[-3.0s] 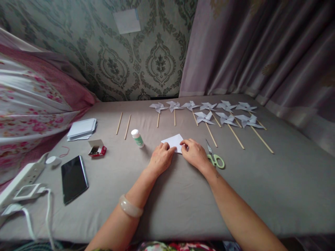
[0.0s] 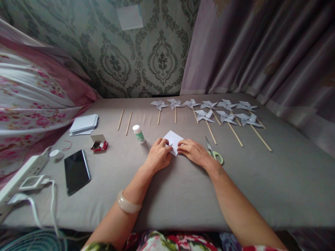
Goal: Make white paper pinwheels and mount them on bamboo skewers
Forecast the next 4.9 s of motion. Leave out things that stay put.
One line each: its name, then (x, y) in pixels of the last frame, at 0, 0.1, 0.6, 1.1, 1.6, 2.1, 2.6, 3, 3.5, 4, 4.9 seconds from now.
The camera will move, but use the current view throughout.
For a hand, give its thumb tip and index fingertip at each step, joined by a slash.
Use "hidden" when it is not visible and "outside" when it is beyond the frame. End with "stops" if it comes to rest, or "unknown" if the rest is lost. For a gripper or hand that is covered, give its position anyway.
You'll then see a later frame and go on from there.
right hand: (179, 152)/(176, 153) (178, 152)/(176, 153) (178, 150)/(177, 153) (177, 149)/(176, 152) (179, 146)/(178, 148) (178, 146)/(178, 148) (178, 146)/(179, 148) (179, 147)/(179, 147) (179, 147)/(178, 145) (178, 147)/(175, 145) (180, 147)/(175, 145)

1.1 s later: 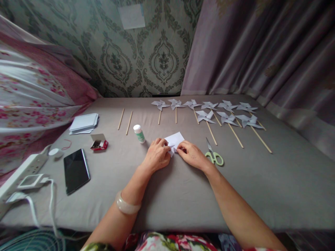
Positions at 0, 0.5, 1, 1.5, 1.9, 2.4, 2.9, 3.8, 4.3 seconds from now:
right hand: (178, 150)/(177, 152) (179, 146)/(178, 148) (179, 147)/(178, 149) (179, 147)/(179, 148) (179, 147)/(179, 148) (179, 147)/(178, 146) (178, 147)/(175, 146) (181, 148)/(175, 146) (186, 144)/(181, 141)

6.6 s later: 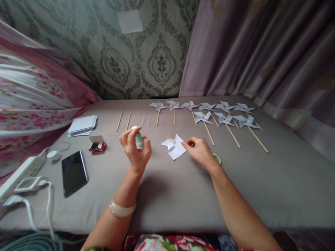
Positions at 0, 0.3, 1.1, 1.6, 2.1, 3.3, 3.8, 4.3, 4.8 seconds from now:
white paper being folded into a pinwheel: (175, 146) (175, 147) (174, 146) (173, 148) (176, 149) (172, 152) (172, 152) (172, 151) (168, 153)
green and white glue stick: (138, 137) (136, 137) (137, 135) (137, 135) (137, 135) (163, 138) (184, 130) (181, 137) (176, 138)
left hand: (144, 138)/(142, 128) (145, 137)/(141, 128) (170, 151)/(173, 151) (170, 151)/(173, 151) (169, 147)/(171, 146) (170, 141)/(165, 139) (172, 144)/(170, 142) (171, 151)/(174, 150) (171, 152)/(173, 153)
right hand: (183, 144)/(185, 147) (183, 146)/(177, 144) (180, 150)/(175, 150) (180, 149)/(174, 149) (187, 142)/(181, 139) (176, 140)/(172, 140) (193, 130)/(193, 132) (182, 134)/(185, 127) (175, 137)/(176, 129)

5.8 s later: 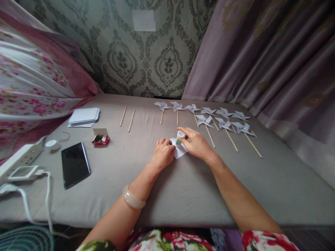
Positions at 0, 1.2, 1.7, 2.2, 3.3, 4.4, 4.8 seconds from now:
white paper being folded into a pinwheel: (178, 149) (181, 148) (184, 147) (185, 146) hidden (179, 145) (182, 143)
green and white glue stick: (180, 139) (180, 139) (192, 136) (190, 129) (126, 122) (119, 131) (119, 131)
right hand: (179, 139)/(175, 130) (183, 138)/(176, 130) (198, 129)/(199, 129) (197, 134)/(198, 133) (125, 134)/(126, 130) (185, 130)/(185, 130) (186, 145)/(183, 143)

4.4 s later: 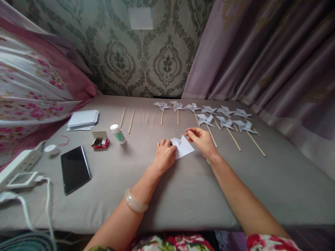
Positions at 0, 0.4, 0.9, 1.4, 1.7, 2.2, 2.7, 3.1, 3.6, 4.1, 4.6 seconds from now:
right hand: (186, 131)/(186, 131) (188, 145)/(184, 144) (186, 150)/(179, 147) (185, 150)/(179, 148) (185, 150)/(179, 148) (182, 160)/(180, 153) (180, 159)/(178, 157) (182, 153)/(180, 155) (182, 148)/(180, 150) stops

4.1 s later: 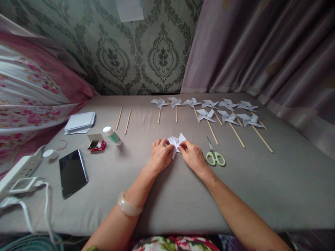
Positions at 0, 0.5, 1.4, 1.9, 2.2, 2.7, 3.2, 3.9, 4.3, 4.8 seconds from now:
left hand: (173, 150)/(175, 149) (172, 150)/(175, 149) (173, 150)/(175, 149) (173, 150)/(176, 149) (172, 150)/(176, 149) (166, 144)/(168, 143) (166, 143)/(168, 143) (172, 149)/(169, 152) (167, 147)/(166, 148) (163, 143)/(167, 140)
right hand: (179, 148)/(179, 147) (179, 147)/(177, 149) (179, 147)/(176, 148) (178, 147)/(176, 147) (178, 147)/(175, 148) (181, 147)/(177, 150) (180, 146)/(176, 149) (194, 143)/(189, 142) (193, 148)/(191, 148) (181, 157)/(179, 157)

